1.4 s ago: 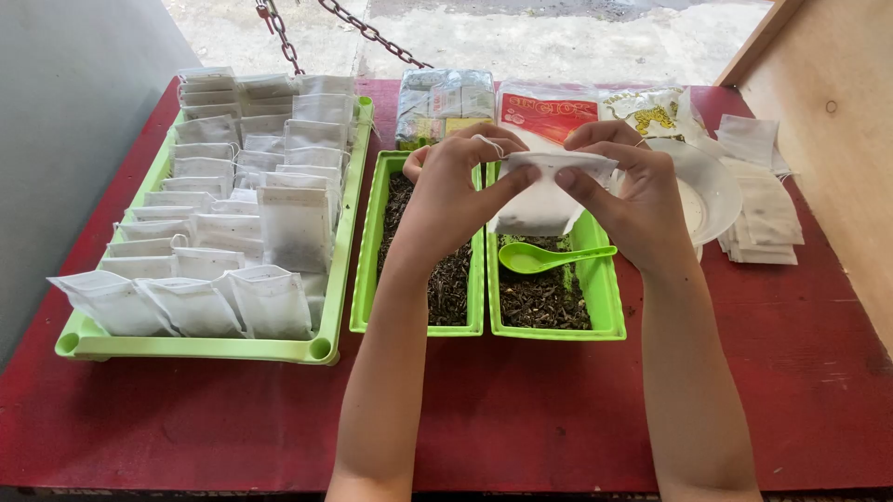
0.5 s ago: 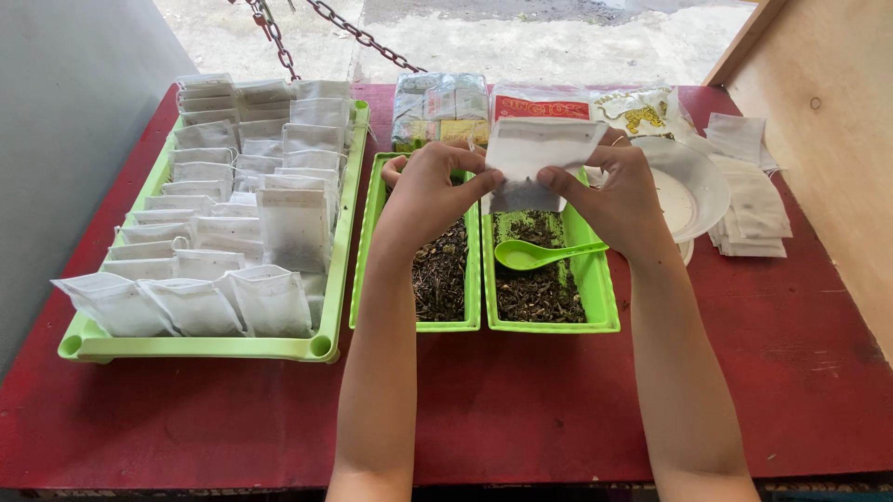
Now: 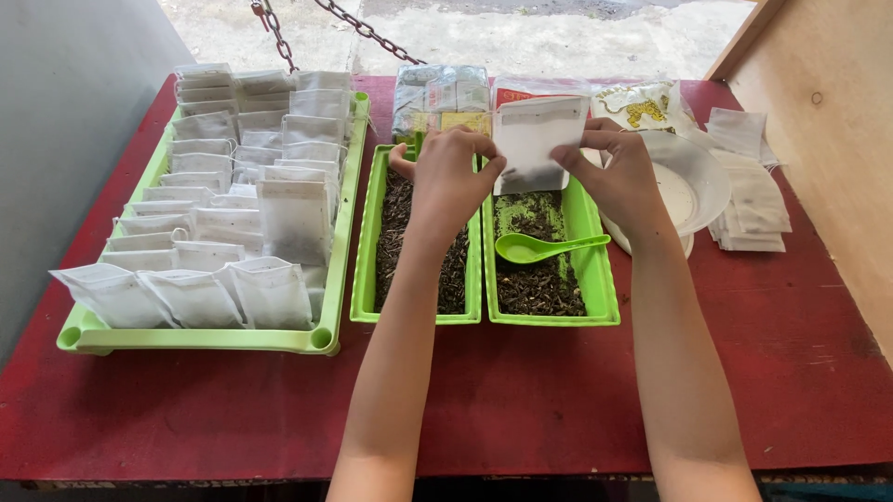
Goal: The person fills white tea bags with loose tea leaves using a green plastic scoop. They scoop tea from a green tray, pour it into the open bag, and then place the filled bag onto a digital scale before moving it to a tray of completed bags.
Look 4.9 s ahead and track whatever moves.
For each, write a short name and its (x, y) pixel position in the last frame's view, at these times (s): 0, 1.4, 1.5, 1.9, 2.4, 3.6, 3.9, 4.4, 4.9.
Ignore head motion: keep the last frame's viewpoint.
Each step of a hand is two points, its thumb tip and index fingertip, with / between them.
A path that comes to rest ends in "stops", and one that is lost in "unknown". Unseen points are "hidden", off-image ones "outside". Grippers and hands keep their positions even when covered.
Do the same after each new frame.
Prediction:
white tea bag: (536, 145) (662, 164) (662, 164) (662, 164) (666, 162) (609, 125) (466, 121) (275, 200) (286, 236)
left hand: (503, 163)/(502, 166) (616, 152)/(617, 152) (609, 149)/(616, 153) (622, 154)/(621, 155) (627, 162)/(630, 156) (566, 141)/(564, 139) (437, 142)/(435, 142) (246, 211)/(249, 212) (223, 221)/(229, 223)
right hand: (550, 152)/(552, 146) (724, 179)/(726, 169) (727, 179)/(730, 171) (719, 185)/(721, 180) (695, 178)/(693, 177) (641, 145)/(644, 143) (497, 141)/(504, 138) (319, 227)/(324, 227) (340, 233)/(342, 220)

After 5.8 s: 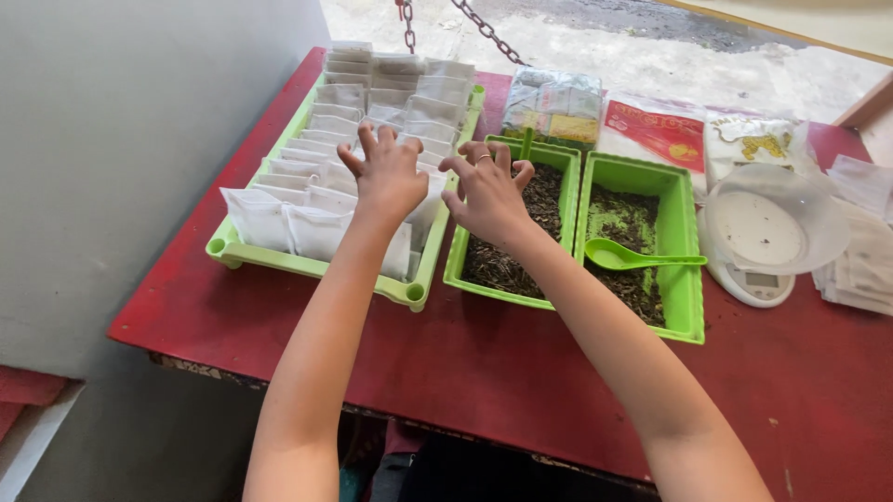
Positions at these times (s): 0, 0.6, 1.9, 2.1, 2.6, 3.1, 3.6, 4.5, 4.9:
white tea bag: (866, 251) (866, 251) (891, 253) outside (742, 128) (652, 142) (645, 146) (644, 161) (631, 153)
left hand: (420, 170)/(418, 153) (649, 159)/(652, 151) (864, 257)/(855, 251) outside/(869, 233) (735, 101)/(721, 135) (646, 126)/(645, 116) (615, 160)/(604, 113) (617, 149)/(613, 151) (598, 144)/(595, 140)
right hand: (446, 198)/(444, 171) (680, 165)/(682, 157) outside outside (759, 129)/(749, 123) (677, 116)/(673, 119) (654, 143)/(665, 136) (627, 155)/(625, 134) (666, 131)/(663, 125)

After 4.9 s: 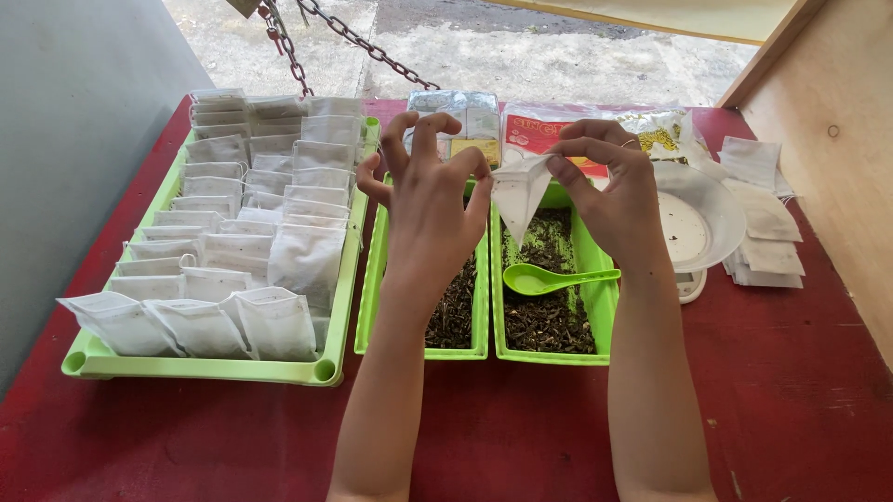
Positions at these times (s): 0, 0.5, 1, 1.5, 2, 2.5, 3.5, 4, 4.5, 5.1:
white tea bag: (518, 194) (516, 201) (511, 196) (504, 203) (510, 225) (509, 208) (492, 190) (492, 194) (492, 197) (502, 207)
green plastic scoop: (550, 280) (550, 280) (550, 280) (550, 280) (550, 280) (550, 280) (548, 243) (549, 232) (554, 226) (558, 273)
left hand: (484, 186)/(479, 184) (506, 182)/(495, 182) (533, 205)/(497, 157) (497, 228)/(491, 209) (493, 245)/(491, 237) (511, 240)/(504, 223) (467, 209)/(465, 197) (468, 213)/(463, 200) (468, 215)/(464, 203) (480, 226)/(473, 212)
right hand: (551, 162)/(547, 157) (547, 161)/(546, 157) (537, 175)/(543, 169) (543, 175)/(529, 160) (545, 158)/(543, 159) (557, 176)/(562, 172) (569, 231)/(576, 237) (585, 214)/(583, 209) (576, 216)/(579, 208) (568, 233)/(573, 232)

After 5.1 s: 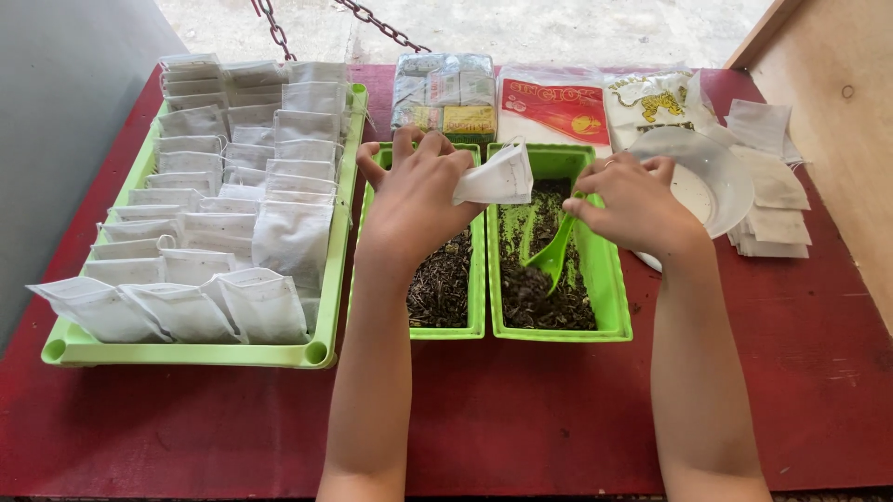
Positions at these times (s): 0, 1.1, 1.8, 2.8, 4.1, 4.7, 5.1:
white tea bag: (497, 179) (514, 201) (511, 169) (486, 159) (529, 165) (534, 167) (538, 134)
green plastic scoop: (557, 248) (593, 164) (586, 122) (549, 250) (555, 265) stops
left hand: (474, 200)/(466, 185) (524, 236)/(493, 210) (541, 189)/(504, 179) (502, 170)/(477, 166) (503, 189)/(493, 155) (527, 213)/(496, 170) (522, 169)/(512, 148)
right hand: (567, 206)/(572, 205) (652, 118)/(649, 130) (665, 132)/(656, 119) (598, 215)/(598, 222) (575, 144)/(578, 144) (588, 135)/(592, 129) (533, 183)/(536, 152)

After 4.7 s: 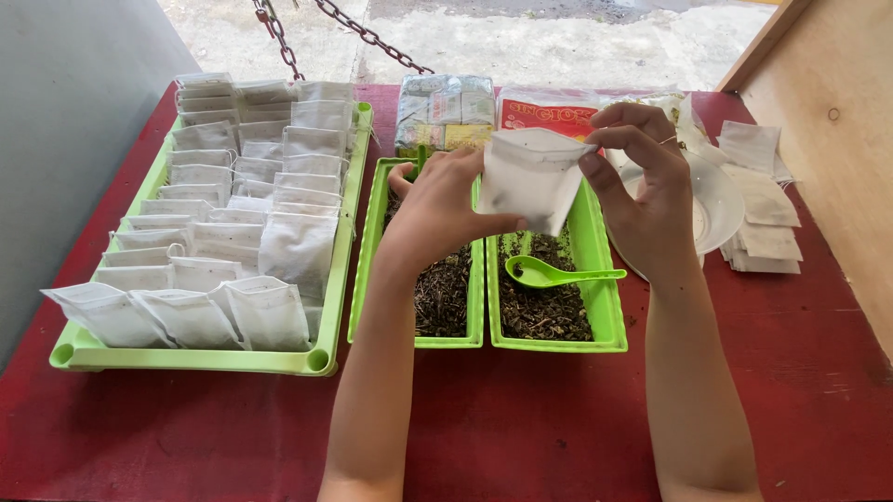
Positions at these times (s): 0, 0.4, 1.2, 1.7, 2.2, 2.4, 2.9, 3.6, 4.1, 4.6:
white tea bag: (532, 181) (536, 150) (557, 138) (545, 140) (532, 150) (534, 167) (544, 167) (537, 164) (530, 172) (547, 196)
left hand: (525, 225)/(496, 184) (520, 183)/(511, 163) (533, 205)/(512, 166) (530, 201)/(527, 184) (527, 204)/(513, 184) (529, 191)/(516, 173) (531, 217)/(515, 198) (538, 216)/(515, 201) (531, 208)/(511, 176) (536, 219)/(530, 199)
right hand: (582, 152)/(586, 146) (530, 196)/(534, 167) (552, 178)/(557, 171) (539, 197)/(545, 178) (541, 199)/(544, 168) (538, 204)/(539, 163) (547, 179)/(544, 166) (540, 192)/(537, 172) (544, 189)/(536, 185) (547, 194)/(552, 177)

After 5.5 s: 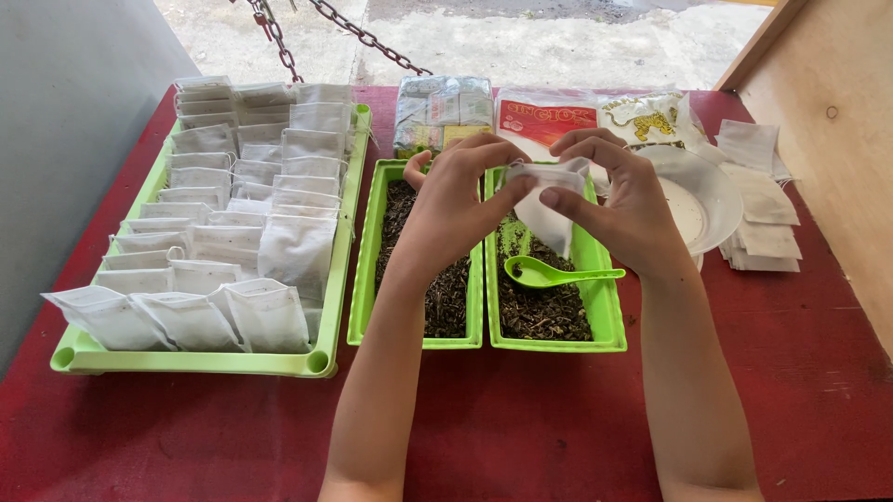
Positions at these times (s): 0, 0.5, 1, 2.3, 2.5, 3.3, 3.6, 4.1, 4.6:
white tea bag: (547, 205) (539, 198) (541, 209) (526, 207) (531, 200) (505, 184) stops
green plastic scoop: (551, 275) (551, 275) (551, 275) (551, 275) (551, 275) (551, 272) (548, 250) (544, 253) (540, 232)
left hand: (534, 179)/(533, 170) (541, 191)/(511, 136) (529, 185)/(520, 180) (546, 277)/(539, 204) (522, 266)/(516, 220) (474, 227)/(468, 201) stops
right hand: (536, 197)/(554, 171) (550, 176)/(557, 168) (549, 177)/(571, 172) (559, 188)/(568, 174) (572, 178)/(582, 166) (576, 280)/(590, 272) (572, 226)/(581, 226) (574, 247)/(582, 235) (570, 214)/(575, 209)

